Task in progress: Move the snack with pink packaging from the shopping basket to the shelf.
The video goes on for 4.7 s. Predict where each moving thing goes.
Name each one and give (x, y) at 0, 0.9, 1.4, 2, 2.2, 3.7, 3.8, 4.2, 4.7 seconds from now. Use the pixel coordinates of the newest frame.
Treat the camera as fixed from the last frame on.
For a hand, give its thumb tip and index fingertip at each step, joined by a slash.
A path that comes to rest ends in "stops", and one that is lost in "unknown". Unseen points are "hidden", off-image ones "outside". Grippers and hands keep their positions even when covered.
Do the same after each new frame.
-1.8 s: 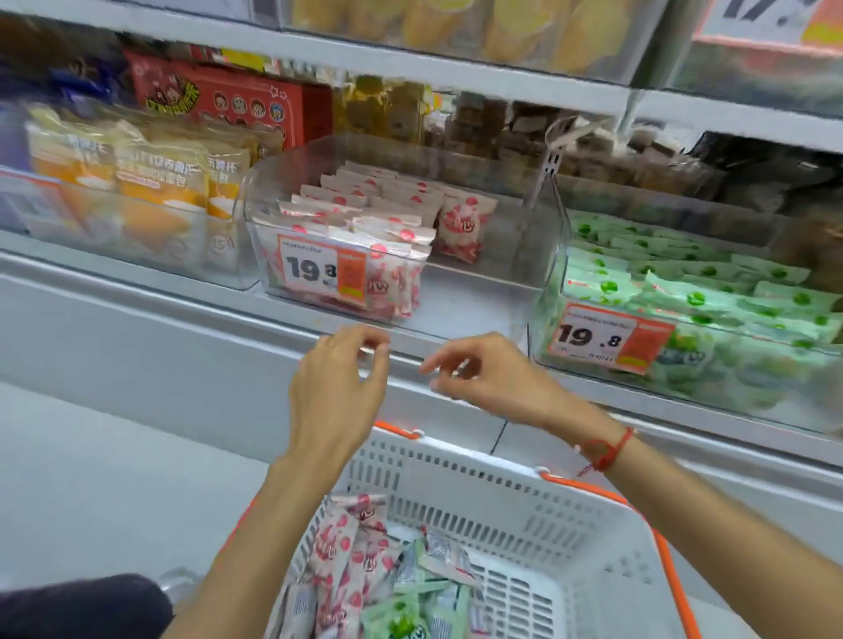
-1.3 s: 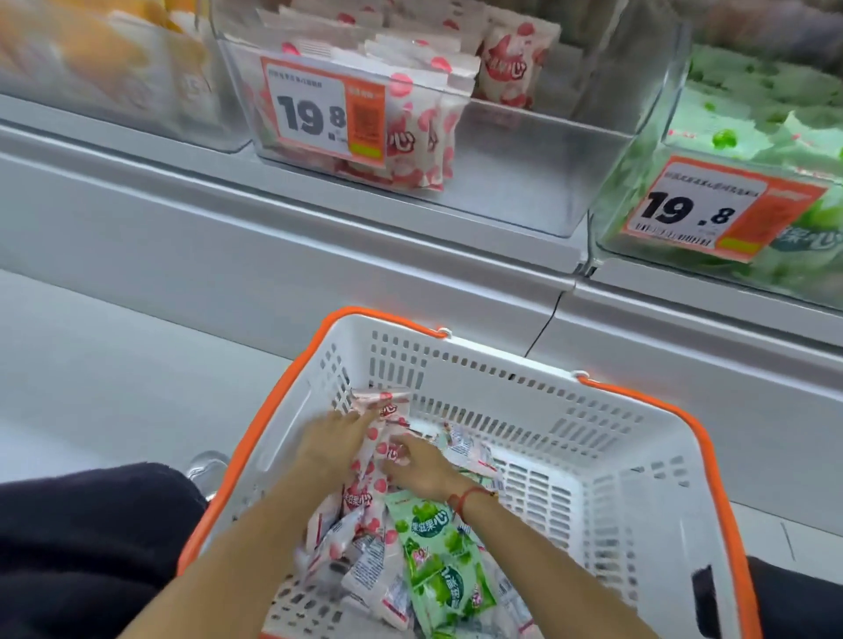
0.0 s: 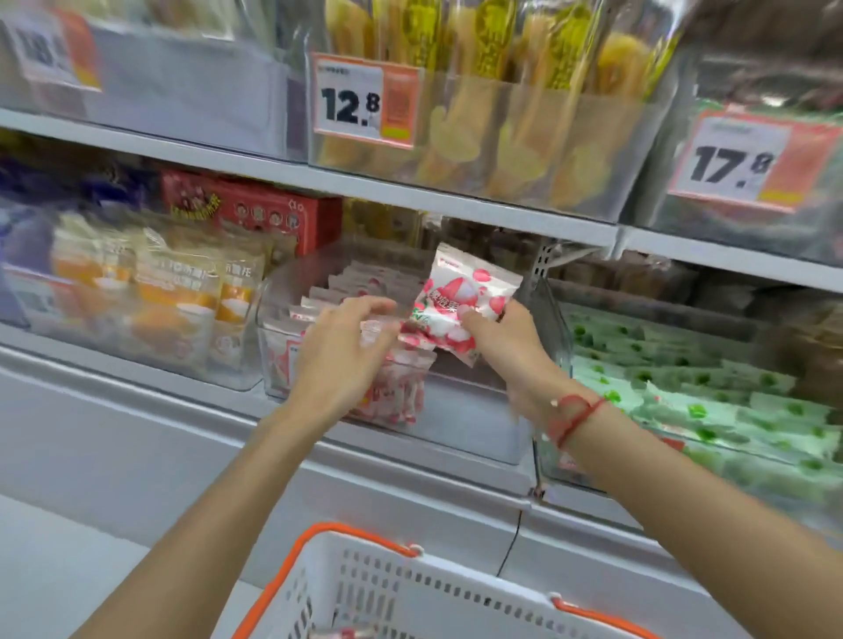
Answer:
pink snack packet: (461, 304) (461, 324) (461, 320) (461, 320) (461, 320) hidden hidden hidden hidden
pink snack packet: hidden hidden hidden outside outside hidden (459, 322) stops
left hand: (396, 320)/(399, 305) (392, 334)/(404, 318) (400, 334)/(403, 315) outside outside (398, 339)/(403, 334) (398, 338)/(404, 335) (398, 339)/(404, 335) (386, 375)/(392, 348)
right hand: (454, 312)/(461, 308) (451, 312)/(462, 323) (452, 322)/(460, 301) outside outside unknown

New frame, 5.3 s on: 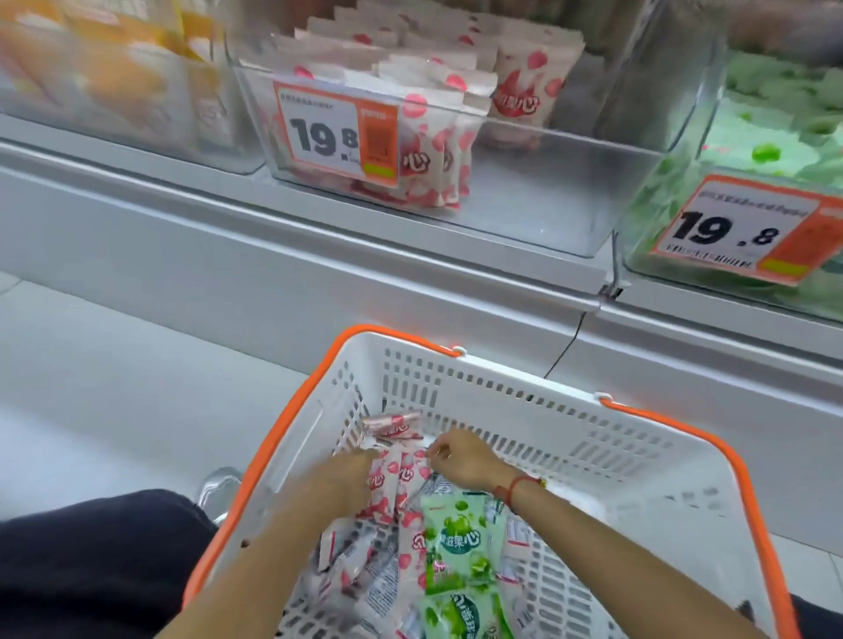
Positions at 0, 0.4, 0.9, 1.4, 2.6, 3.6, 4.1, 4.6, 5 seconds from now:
pink snack packet: (395, 480) (390, 483) (455, 376) (550, 58) (517, 111) (520, 120) (520, 120) hidden hidden
pink snack packet: hidden hidden (408, 492) hidden hidden (402, 477) (455, 408) outside (515, 98)
left hand: (361, 476)/(377, 448) (365, 492)/(376, 471) (435, 371)/(431, 349) (414, 80)/(422, 56) (401, 129)/(407, 61) (381, 480)/(386, 485) (429, 414)/(428, 403) (447, 48)/(447, 39) (432, 81)/(435, 68)
right hand: (431, 456)/(432, 468) (402, 471)/(407, 475) (479, 365)/(479, 358) (568, 32)/(592, 23) (510, 94)/(520, 96) (404, 479)/(426, 468) (473, 415)/(468, 383) (594, 54)/outside (520, 110)/(516, 97)

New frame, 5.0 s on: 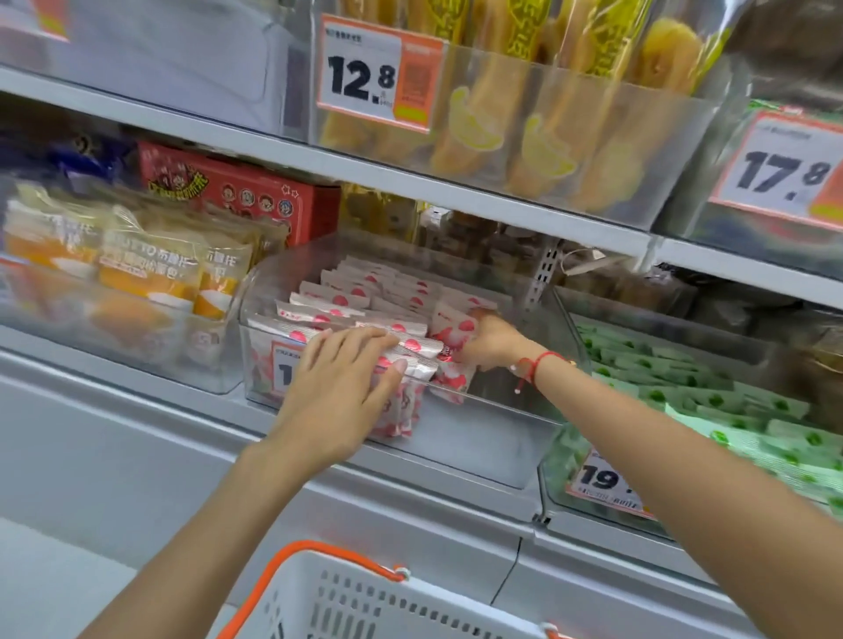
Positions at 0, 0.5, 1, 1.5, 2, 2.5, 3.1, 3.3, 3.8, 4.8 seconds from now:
pink snack packet: hidden hidden outside outside outside outside (486, 370) (482, 339) (463, 352) (480, 390)
left hand: (401, 361)/(399, 335) (398, 360)/(398, 336) (384, 385)/(385, 359) outside/(312, 609) outside outside (439, 358)/(432, 345) (408, 352)/(405, 336) (394, 384)/(399, 354) (420, 443)/(419, 442)
right hand: (458, 354)/(455, 342) (454, 351)/(446, 311) (489, 371)/(477, 336) (397, 618)/(378, 597) outside outside (472, 378)/(487, 339) (487, 348)/(493, 330) (477, 355)/(481, 351) (466, 416)/(470, 409)

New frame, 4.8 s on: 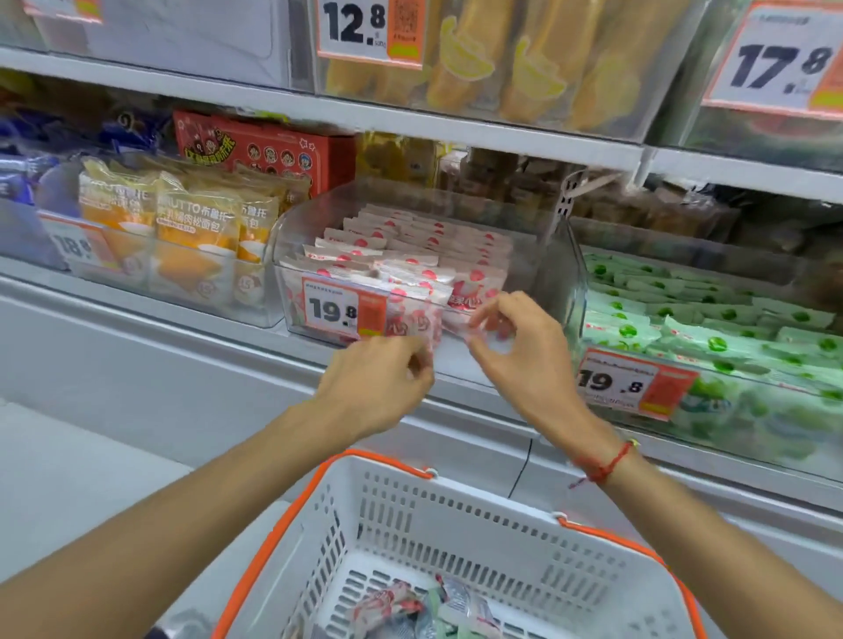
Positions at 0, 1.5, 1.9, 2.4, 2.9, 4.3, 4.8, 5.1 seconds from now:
pink snack packet: (383, 609) (446, 431) (500, 270) (471, 303) (467, 311) (472, 322) stops
pink snack packet: hidden hidden hidden hidden hidden outside (455, 492) (482, 363)
left hand: (430, 360)/(431, 361) (438, 417)/(433, 421) (425, 283)/(437, 273) (418, 278)/(433, 270) (417, 279)/(432, 272) outside/(379, 612) (436, 476)/(440, 487) (472, 356)/(452, 344)
right hand: (470, 335)/(471, 327) (454, 430)/(459, 419) (517, 271)/(529, 267) (477, 308)/(499, 294) (464, 307)/(470, 281) outside/(391, 625) (474, 453)/(460, 464) (495, 361)/(500, 342)

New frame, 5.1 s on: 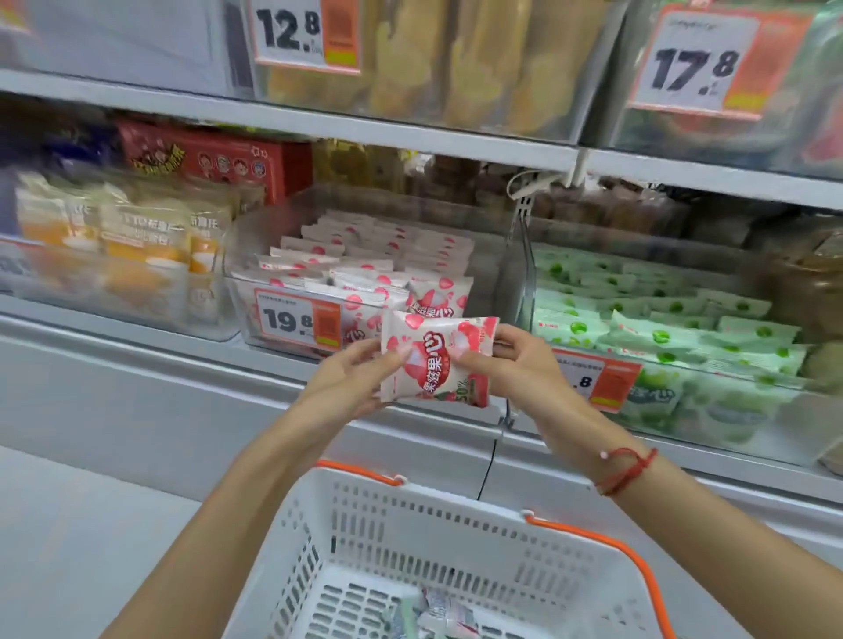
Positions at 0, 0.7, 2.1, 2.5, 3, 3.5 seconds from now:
pink snack packet: (437, 358) (441, 278) (435, 317) (435, 317) (435, 317) hidden
pink snack packet: hidden hidden outside outside (417, 487) (441, 314)
left hand: (421, 352)/(407, 342) (419, 250)/(420, 235) outside outside (412, 460)/(416, 455) (421, 273)/(425, 270)
right hand: (447, 356)/(453, 337) (455, 276)/(467, 237) outside outside (424, 482)/(421, 491) (448, 311)/(444, 291)

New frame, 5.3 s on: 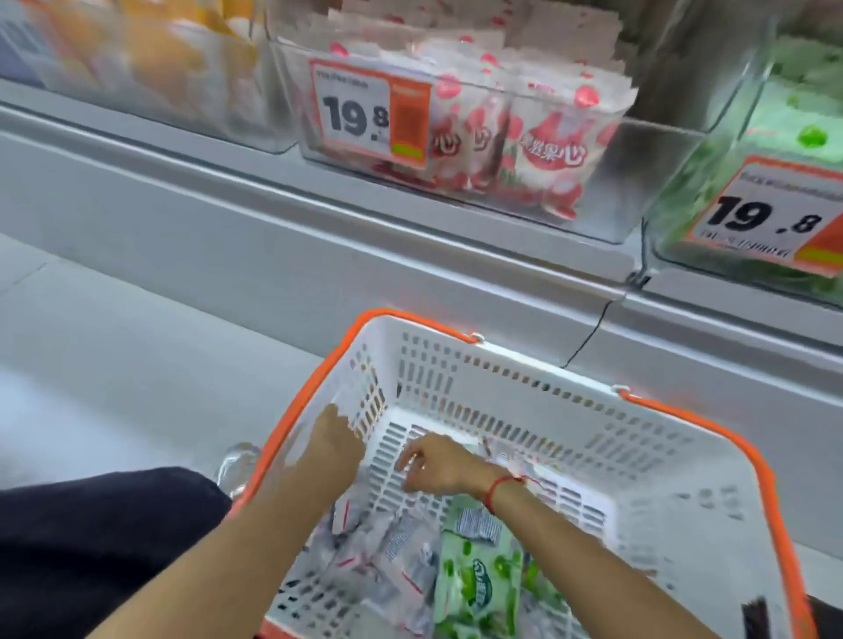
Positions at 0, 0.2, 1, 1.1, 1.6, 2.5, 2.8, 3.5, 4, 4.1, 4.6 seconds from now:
pink snack packet: (349, 507) (365, 527) (520, 328) (548, 274) (607, 55) (553, 150) (545, 153) stops
pink snack packet: (511, 461) (511, 461) (511, 461) (511, 461) (511, 461) (511, 461) (511, 461) (524, 473) (568, 322) (590, 282) (719, 33)
left hand: (348, 445)/(350, 435) (373, 476)/(381, 456) (508, 325)/(512, 324) (539, 258)/(536, 261) (576, 7)/outside (534, 95)/(548, 80) (457, 389)/(469, 391) (482, 485)/(473, 435) (540, 306)/(538, 325) (554, 256)/(561, 273) (566, 56)/(557, 77)
right hand: (403, 483)/(398, 466) (376, 550)/(373, 523) (537, 360)/(533, 350) (558, 300)/(554, 244) (638, 56)/(644, 42) (613, 117)/(606, 95) (515, 415)/(498, 410) (529, 462)/(536, 478) (580, 304)/(566, 322) (584, 267)/(597, 284) (719, 39)/(727, 36)

